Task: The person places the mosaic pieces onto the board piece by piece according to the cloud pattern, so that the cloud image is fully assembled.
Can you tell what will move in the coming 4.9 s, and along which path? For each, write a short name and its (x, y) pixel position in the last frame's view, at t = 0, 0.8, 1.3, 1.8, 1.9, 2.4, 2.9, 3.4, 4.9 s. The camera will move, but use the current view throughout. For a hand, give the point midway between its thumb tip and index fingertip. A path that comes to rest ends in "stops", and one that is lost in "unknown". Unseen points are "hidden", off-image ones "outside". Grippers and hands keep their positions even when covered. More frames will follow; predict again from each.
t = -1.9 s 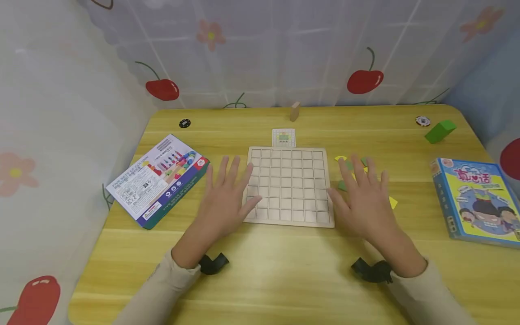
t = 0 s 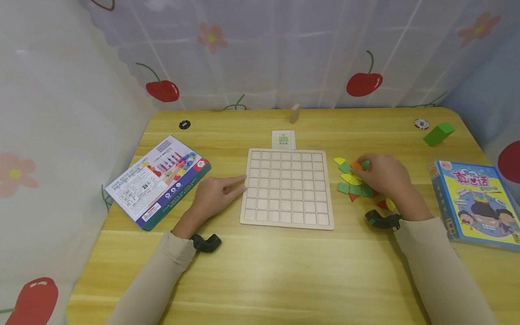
orange square tile: (357, 166) (342, 165) (309, 165) (289, 164) stops
right hand: (357, 168) (344, 166) (312, 165) (292, 164) (291, 165) (290, 164) (291, 163) (307, 166) (343, 177)

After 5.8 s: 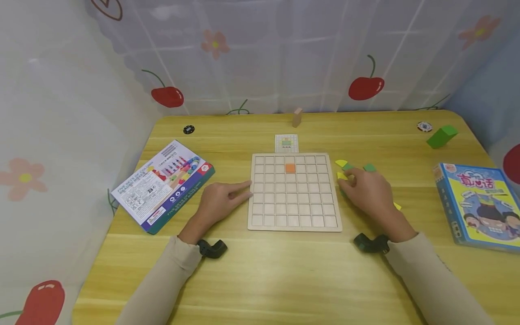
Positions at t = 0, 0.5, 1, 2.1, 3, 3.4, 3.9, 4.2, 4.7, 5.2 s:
yellow curved tile: (341, 176) (325, 171) (305, 167) (300, 168) stops
yellow curved tile: (341, 163) (341, 163) (341, 163) (341, 163) (341, 163) (340, 163) (335, 162) (328, 168) (316, 177) (313, 177)
right hand: (346, 176) (327, 173) (309, 168) (305, 168) (350, 161) (345, 163) (338, 165) (331, 171) (318, 181) (315, 180)

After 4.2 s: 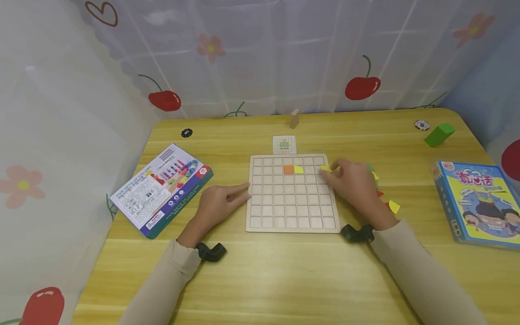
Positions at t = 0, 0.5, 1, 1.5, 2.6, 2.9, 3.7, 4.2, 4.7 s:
yellow curved tile: (326, 169) (314, 178) stops
yellow curved tile: (394, 207) (394, 207) (394, 207) (394, 207) (394, 206) (394, 206) (399, 206) (400, 206) (360, 201)
right hand: (329, 172) (317, 182) (313, 181) (318, 181) (384, 184) (401, 203) (403, 206) (400, 206) (360, 205)

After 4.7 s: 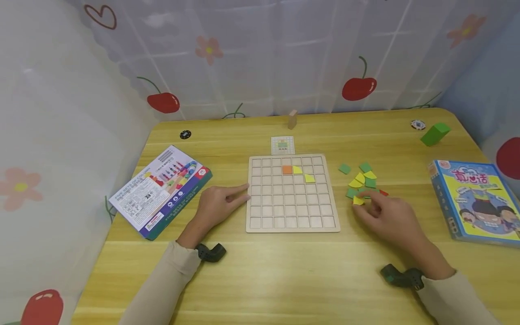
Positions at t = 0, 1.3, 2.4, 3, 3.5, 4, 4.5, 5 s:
yellow curved tile: (358, 200) (310, 187) stops
yellow curved tile: (370, 175) (370, 175) (372, 175) (376, 173) (378, 174) (378, 173) (348, 162) (293, 163)
right hand: (359, 204) (314, 189) (368, 173) (381, 174) (381, 171) (385, 174) (354, 163) (298, 164)

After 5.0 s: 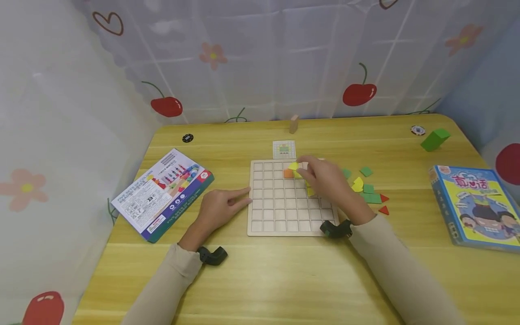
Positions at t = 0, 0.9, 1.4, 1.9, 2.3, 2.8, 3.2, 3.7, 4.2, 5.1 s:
yellow curved tile: (294, 166) (278, 173) stops
yellow curved tile: (356, 188) (356, 188) (356, 188) (356, 188) (356, 188) (356, 188) (352, 188) (349, 186) (346, 185) (312, 181)
right hand: (299, 167) (284, 172) (281, 174) (286, 172) (311, 180) (361, 184) (354, 189) (351, 184) (349, 185) (318, 182)

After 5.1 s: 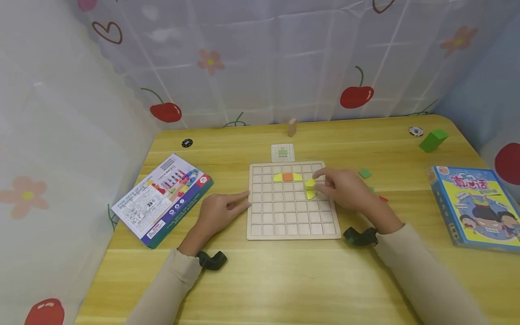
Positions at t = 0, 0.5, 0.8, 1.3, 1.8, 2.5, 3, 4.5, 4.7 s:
yellow curved tile: (310, 183) (280, 186) (270, 187) stops
yellow curved tile: (358, 185) (358, 185) (358, 185) (358, 185) (358, 185) (358, 185) (358, 186) (346, 187) (344, 187)
right hand: (316, 184) (286, 186) (276, 187) (272, 186) (272, 183) (329, 182) (362, 184) (349, 188) (348, 189)

